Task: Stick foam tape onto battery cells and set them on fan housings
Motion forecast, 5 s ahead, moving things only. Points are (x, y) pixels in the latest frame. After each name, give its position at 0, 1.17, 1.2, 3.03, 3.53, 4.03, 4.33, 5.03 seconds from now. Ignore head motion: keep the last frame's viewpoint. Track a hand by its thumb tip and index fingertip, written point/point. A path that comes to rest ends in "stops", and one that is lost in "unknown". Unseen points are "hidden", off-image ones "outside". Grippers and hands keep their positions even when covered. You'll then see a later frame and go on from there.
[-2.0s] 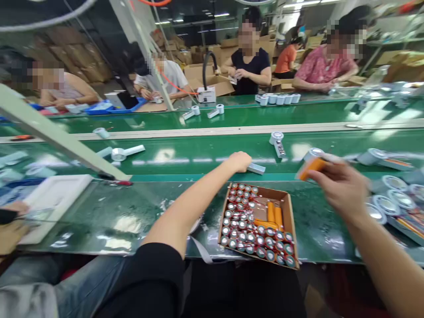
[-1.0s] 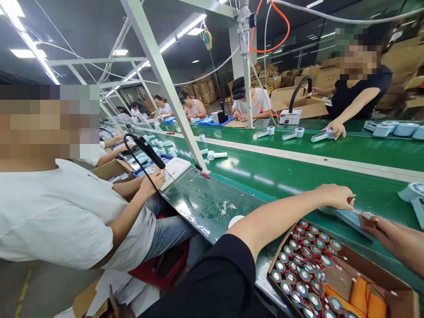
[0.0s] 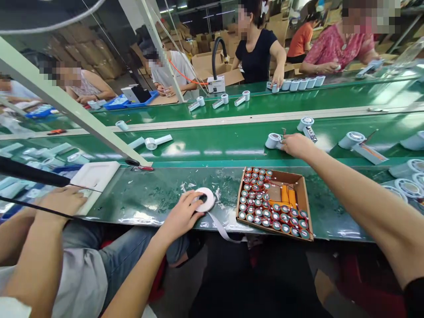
white foam tape roll: (204, 199) (226, 217) (228, 217) (196, 202) (196, 202) hidden hidden hidden
light blue fan housing: (277, 142) (303, 141) stops
light blue fan housing: (156, 141) (156, 141) (156, 141) (173, 138) (168, 141) (259, 163) (259, 155) (261, 148)
orange battery cell: hidden (286, 193) (286, 192) hidden hidden hidden (270, 150) hidden
left hand: (201, 213)/(204, 205) (228, 228)/(236, 225) (229, 229)/(238, 226) (186, 148)/(182, 143) (194, 141)/(189, 136) (256, 164)/(255, 162) (259, 152)/(257, 150) (258, 150)/(258, 143)
right hand: (281, 146)/(282, 146) (284, 190)/(290, 186) (287, 186)/(293, 180) unknown

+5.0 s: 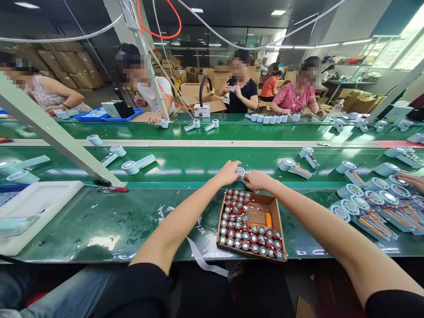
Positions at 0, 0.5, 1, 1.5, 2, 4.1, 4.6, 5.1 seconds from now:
white foam tape roll: hidden (179, 224) (203, 222) (212, 234) (228, 243) hidden hidden hidden
light blue fan housing: (242, 175) (272, 164) (312, 161) stops
light blue fan housing: (138, 164) (138, 164) (138, 164) (138, 164) (138, 164) (243, 175) (249, 173) (249, 170)
orange battery cell: hidden hidden hidden hidden (273, 240) hidden (252, 172) hidden
left hand: (239, 176)/(239, 169) (177, 238)/(182, 229) (203, 232)/(207, 230) (210, 245)/(215, 239) (216, 251)/(230, 247) (245, 176)/(241, 175) (247, 171)/(243, 168) (249, 168)/(246, 166)
right hand: (245, 185)/(249, 184) (268, 168)/(272, 168) outside (248, 212)/(252, 216) (271, 249)/(270, 234) unknown

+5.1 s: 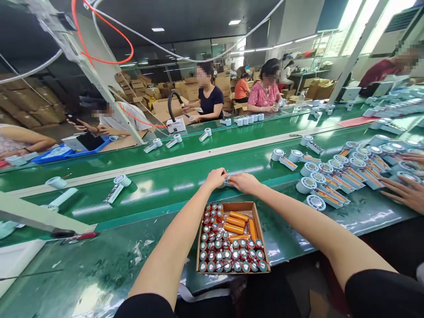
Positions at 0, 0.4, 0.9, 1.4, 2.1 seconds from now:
white foam tape roll: hidden hidden (158, 263) (158, 263) (185, 248)
light blue fan housing: (227, 180) (230, 180) (235, 181) (239, 173) (232, 185)
left hand: (230, 176)/(226, 175) (234, 176)/(230, 175) (240, 175)/(236, 175) (207, 201)/(208, 194) (191, 284)/(191, 261)
right hand: (230, 184)/(230, 181) (231, 183)/(235, 180) (239, 182)/(242, 181) (247, 178)/(246, 178) outside

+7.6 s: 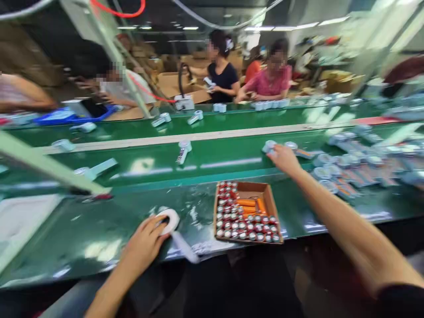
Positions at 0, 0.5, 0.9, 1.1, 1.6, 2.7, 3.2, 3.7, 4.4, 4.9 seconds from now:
white foam tape roll: hidden (191, 210) (211, 223) (223, 229) (242, 255) (171, 227) (166, 233) hidden hidden hidden
light blue fan housing: (272, 149) (315, 143) stops
light blue fan housing: (95, 170) (95, 170) (95, 170) (95, 170) (95, 170) (95, 170) (113, 156) (239, 168) (247, 156) (263, 139)
orange battery cell: hidden hidden (243, 201) (249, 192) (255, 228) hidden hidden (253, 158) hidden hidden
right hand: (264, 151)/(265, 151) outside/(253, 309) (243, 200)/(242, 199) (249, 197)/(246, 194) (271, 246)/(263, 250) unknown

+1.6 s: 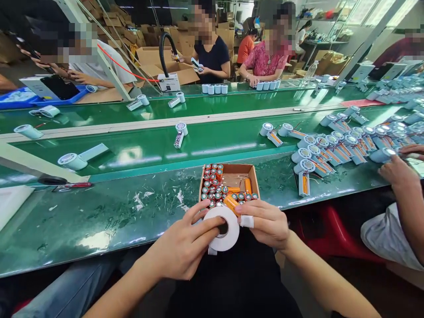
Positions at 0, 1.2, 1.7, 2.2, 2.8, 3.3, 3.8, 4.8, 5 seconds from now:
white foam tape roll: (221, 229) (156, 209) (151, 214) hidden hidden hidden (170, 183) (200, 210) (213, 216)
light blue fan housing: (81, 158) (81, 158) (74, 134) (224, 151) (231, 139) (250, 122) (276, 128) stops
orange battery cell: (232, 204) hidden hidden (237, 140) hidden hidden (279, 134) stops
orange battery cell: hidden hidden hidden hidden hidden hidden hidden (235, 171) (250, 169)
left hand: (201, 243)/(220, 235) (150, 217)/(155, 206) (140, 146)/(131, 140) (221, 157)/(222, 157) (230, 140)/(228, 142) unknown

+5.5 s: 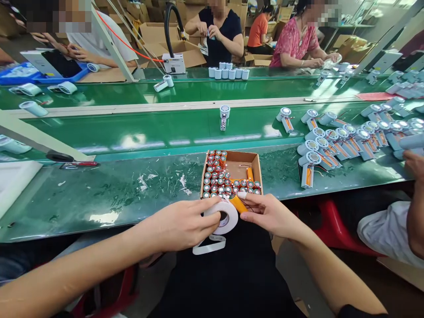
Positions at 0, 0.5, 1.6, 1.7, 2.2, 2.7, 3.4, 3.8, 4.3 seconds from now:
white foam tape roll: (221, 216) (236, 230) (167, 192) stops
orange battery cell: (239, 206) (296, 177) (239, 233) (239, 237) (265, 213) (260, 214) (266, 225) (257, 218) (254, 222)
left hand: (204, 225)/(219, 232) (221, 234)/(235, 229) (237, 223)/(234, 226) (236, 221)/(232, 226) (248, 229)/(247, 232) (252, 230)/(249, 230) (258, 242)/(239, 201) (258, 241)/(235, 206) (257, 253)/(236, 210)
right hand: (242, 216)/(233, 198) (293, 179)/(295, 174) (237, 248)/(232, 229) (240, 254)/(232, 235) (264, 222)/(273, 199) (263, 217)/(264, 200) (267, 229)/(271, 210) (263, 216)/(254, 210) (260, 220)/(249, 211)

